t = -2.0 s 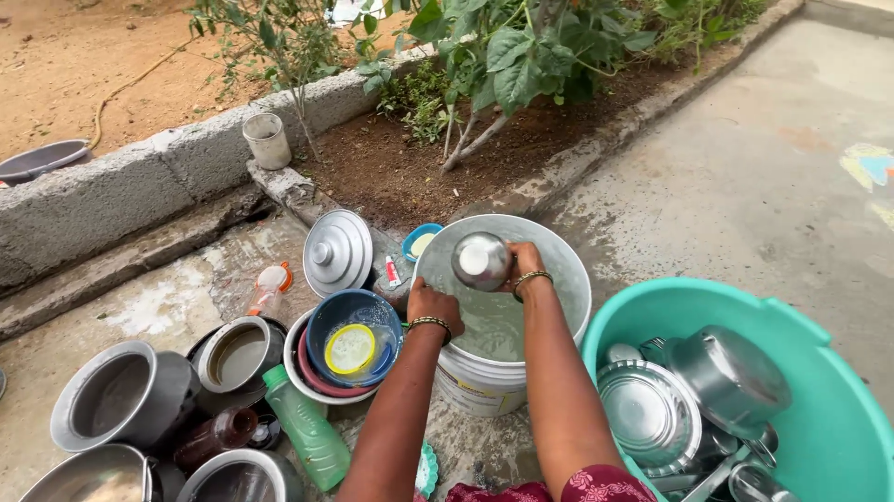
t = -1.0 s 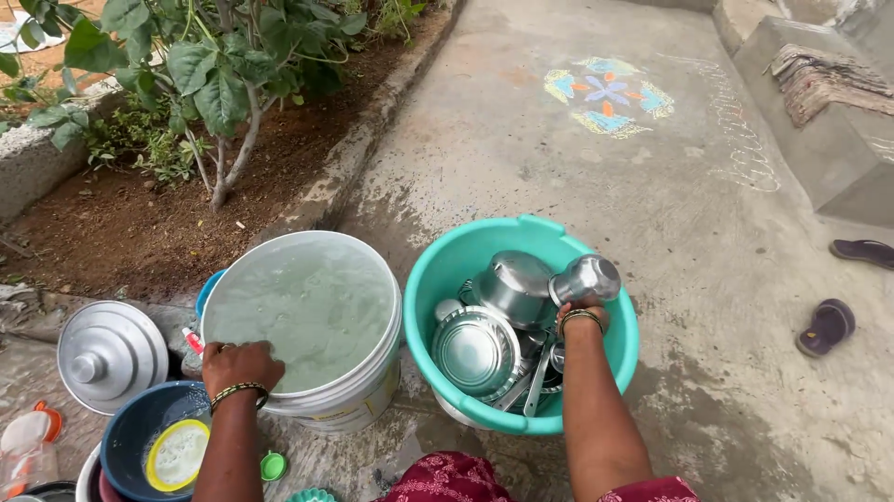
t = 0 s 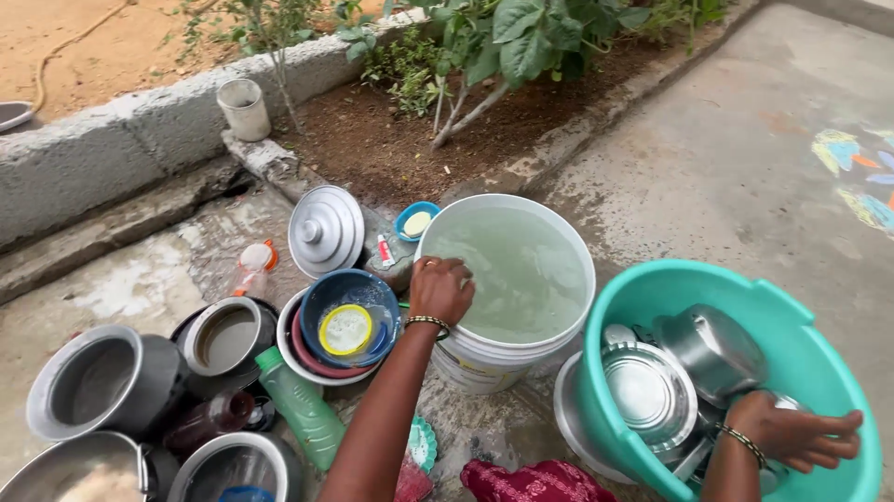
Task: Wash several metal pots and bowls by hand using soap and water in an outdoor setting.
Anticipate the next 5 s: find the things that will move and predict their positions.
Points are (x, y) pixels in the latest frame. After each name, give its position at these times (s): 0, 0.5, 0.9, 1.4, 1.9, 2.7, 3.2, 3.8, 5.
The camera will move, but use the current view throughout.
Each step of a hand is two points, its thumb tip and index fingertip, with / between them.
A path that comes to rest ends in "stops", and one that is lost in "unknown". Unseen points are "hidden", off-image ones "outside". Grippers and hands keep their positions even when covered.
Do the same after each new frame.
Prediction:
yellow plastic bowl: (345, 330) (345, 330) (345, 327) (344, 324) (310, 359) (303, 363) (289, 357) (283, 333) (285, 343)
red scrubbing cloth: (412, 482) (412, 482) (396, 464) (396, 447) (395, 435) (336, 386) (291, 348) (272, 333) (274, 376)
left hand: (469, 285)/(466, 279) (318, 387)/(325, 363) (340, 373)/(344, 353) (338, 330)/(335, 328) (295, 359)/(302, 349) (299, 403)/(315, 363) (297, 408)/(310, 375) (306, 367)/(308, 353) (264, 351)/(256, 327)
right hand: (763, 388)/(844, 421) (417, 442)/(400, 434) (400, 466)/(394, 437) (407, 447)/(402, 439) (401, 462)/(392, 430) (291, 329)/(293, 325) (291, 351)/(288, 336) (270, 333)/(276, 319) (284, 384)/(271, 374)

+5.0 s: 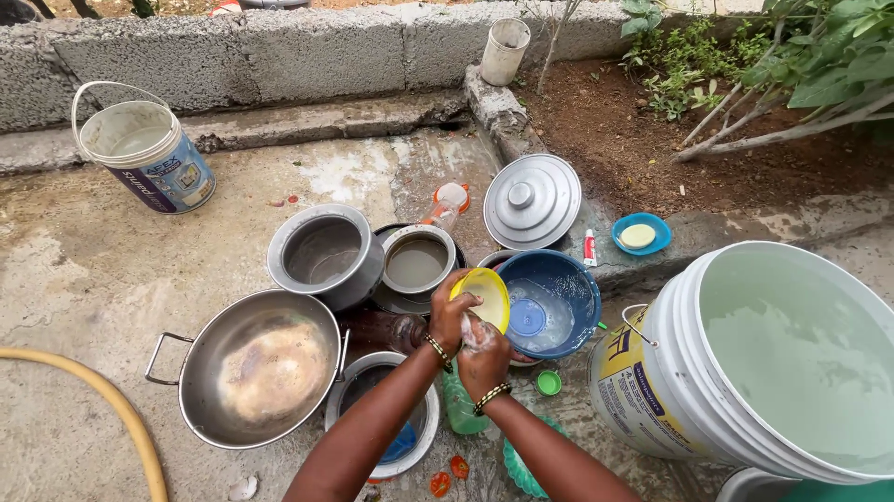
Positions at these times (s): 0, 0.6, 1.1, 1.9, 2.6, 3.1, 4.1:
yellow plastic bowl: (481, 300) (467, 327) (468, 315) (478, 312) (465, 313) (468, 295) (562, 285)
red scrubbing cloth: (474, 330) (483, 324) (475, 324) (484, 320) (475, 327) (459, 326) (564, 449)
left hand: (470, 301)/(468, 273) (466, 315)/(486, 296) (468, 311)/(480, 291) (473, 307)/(486, 286) (458, 292)/(474, 275) (453, 287)/(463, 271) (545, 255)/(556, 258)
right hand: (470, 340)/(464, 325) (478, 341)/(475, 337) (467, 335)/(461, 325) (476, 331)/(470, 319) (473, 328)/(464, 314) (461, 338)/(456, 310) (773, 294)/(761, 289)

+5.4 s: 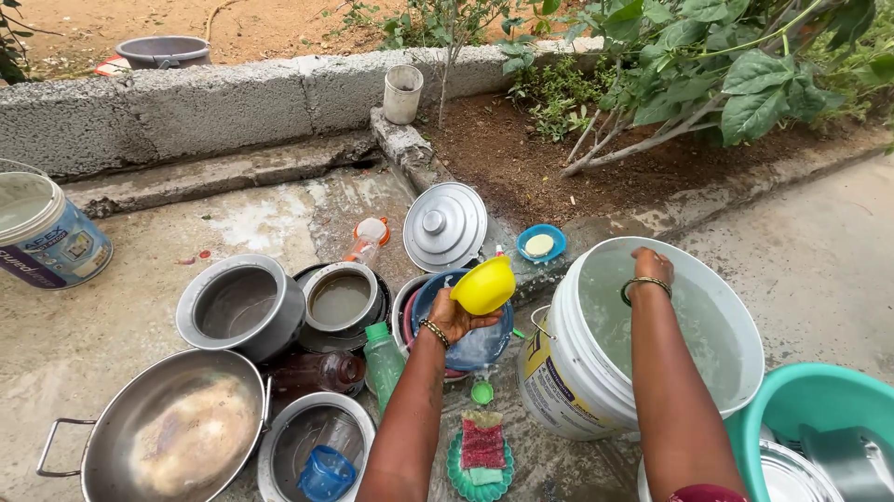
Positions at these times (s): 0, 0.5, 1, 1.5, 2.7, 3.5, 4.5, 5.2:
yellow plastic bowl: (483, 286) (483, 301) (647, 275) (585, 320) (840, 423) hidden (730, 404) (730, 404)
red scrubbing cloth: (482, 441) (482, 441) (482, 441) (482, 441) (482, 441) (482, 441) (456, 421) (456, 428)
left hand: (462, 282)/(491, 289) (457, 276)/(472, 280) (584, 315)/(579, 304) (597, 336)/(580, 329) (557, 325)/(545, 319) (558, 314)/(558, 307) (431, 375)/(430, 335) (442, 351)/(442, 332)
right hand: (632, 250)/(631, 249) (476, 287)/(479, 288) (673, 252)/(671, 269) (590, 321)/(590, 327) (886, 460)/outside (723, 396)/(727, 403) (447, 475)/(429, 449) (438, 456)/(441, 446)

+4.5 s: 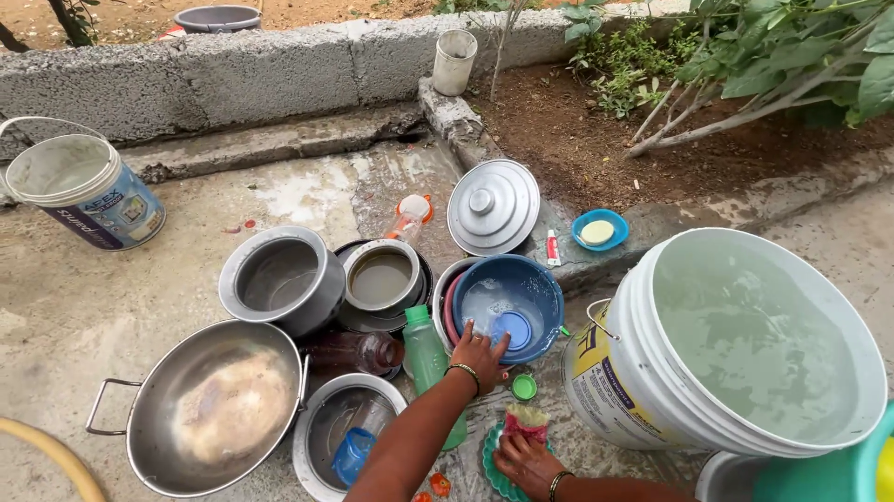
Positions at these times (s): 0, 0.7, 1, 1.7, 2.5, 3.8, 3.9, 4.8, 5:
small blue lid: (511, 330) hidden hidden (464, 297) (474, 315) (475, 304) (468, 317) (497, 319) (487, 319)
red scrubbing cloth: (525, 427) (523, 432) (521, 438) (516, 456) (487, 311) (466, 344) (480, 317) (489, 313) (477, 318)
left hand: (504, 376)/(504, 333) (517, 351)/(516, 331) (509, 359)/(502, 341) (458, 276)/(457, 288) (448, 285)/(489, 286) (446, 282)/(479, 291) (459, 283)/(480, 289) (485, 304)/(494, 277) (481, 303)/(493, 280)
right hand: (512, 482)/(494, 451) (501, 458)/(504, 448) (503, 455)/(506, 451) (512, 462)/(522, 446) (490, 341)/(488, 313) (465, 349)/(461, 327) (477, 328)/(479, 305) (517, 309)/(487, 289) (508, 324)/(496, 300)

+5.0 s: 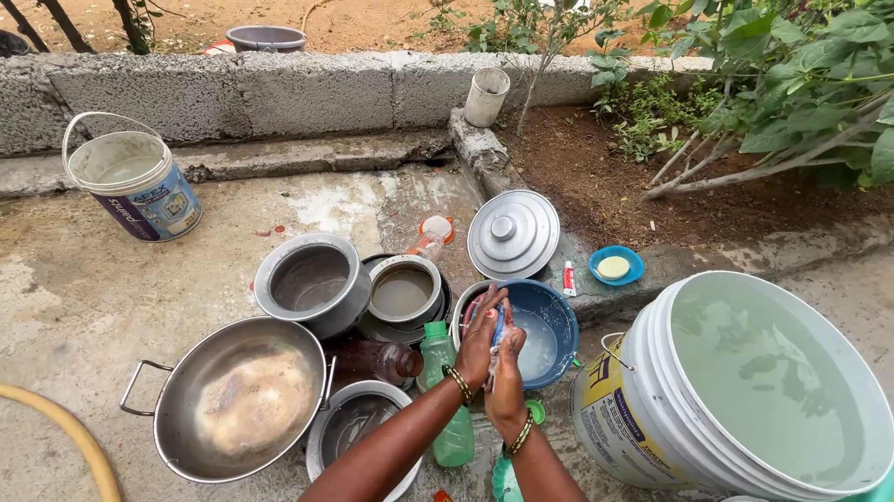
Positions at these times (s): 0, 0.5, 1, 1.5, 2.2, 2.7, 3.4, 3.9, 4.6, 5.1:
small blue lid: (499, 326) (484, 313) (499, 332) (512, 347) (600, 353) (638, 357) (643, 316) (789, 293) outside outside
red scrubbing cloth: (490, 323) (498, 290) (479, 300) (536, 349) (544, 490) (544, 490) (544, 490) (544, 490) (544, 490) hidden
left hand: (493, 311)/(506, 292) (490, 313)/(508, 302) (477, 309)/(505, 297) (504, 329)/(509, 335) (548, 307)/(547, 309) (570, 312)/(565, 317) (570, 299)/(579, 296) (607, 289)/(605, 291) (699, 400)/(682, 380) (676, 375)/(656, 364)
right hand: (518, 333)/(507, 311) (491, 313)/(509, 276) (459, 328)/(485, 287) (524, 353)/(537, 344) (686, 290)/(685, 290) (650, 280)/(630, 280) (635, 273)/(616, 270) (716, 262)/(685, 263) (677, 355)/(668, 347) (781, 416)/(764, 392)

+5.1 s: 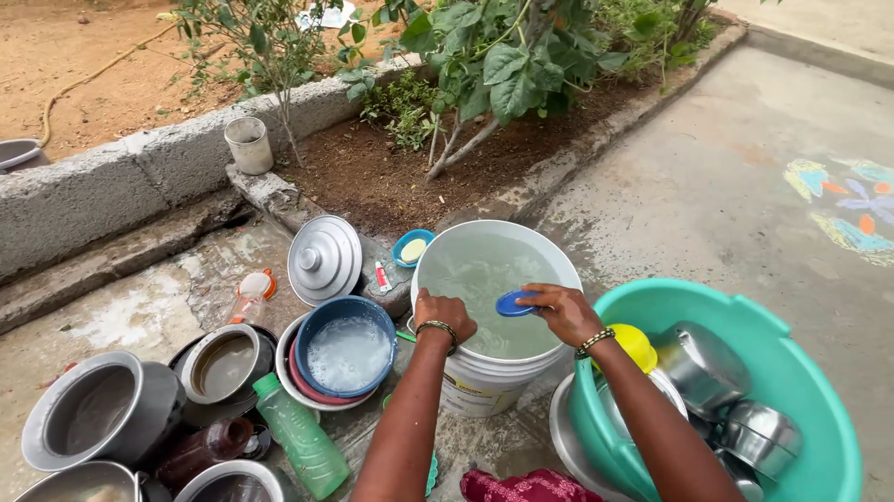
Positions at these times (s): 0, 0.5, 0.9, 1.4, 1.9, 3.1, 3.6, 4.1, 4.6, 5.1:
small blue lid: (515, 303) (701, 321) (728, 337) (728, 337) (728, 337) hidden hidden hidden hidden hidden
dark blue plastic basin: (345, 346) (345, 346) (345, 346) (345, 346) (345, 346) (345, 346) (337, 352) (284, 304) (203, 344) (210, 343)
maroon plastic bowl: (317, 375) (317, 375) (317, 375) (317, 375) (317, 375) (317, 375) (317, 375) (317, 375) (317, 375) (339, 343)
left hand: (467, 321)/(455, 319) (459, 320)/(447, 320) (457, 320)/(448, 319) (456, 319)/(447, 319) (458, 318)/(448, 317) (351, 401)/(351, 380) (354, 395)/(358, 392) (319, 337)/(311, 332) (249, 360)/(239, 332) (354, 374)/(350, 373)
right hand: (539, 313)/(521, 302) (644, 338)/(646, 321) (669, 341)/(674, 324) (680, 350)/(714, 353) (678, 351)/(716, 357) (402, 491)/(390, 459) (416, 479)/(399, 465) (398, 462)/(414, 439) (412, 471)/(393, 456) (416, 483)/(397, 461)

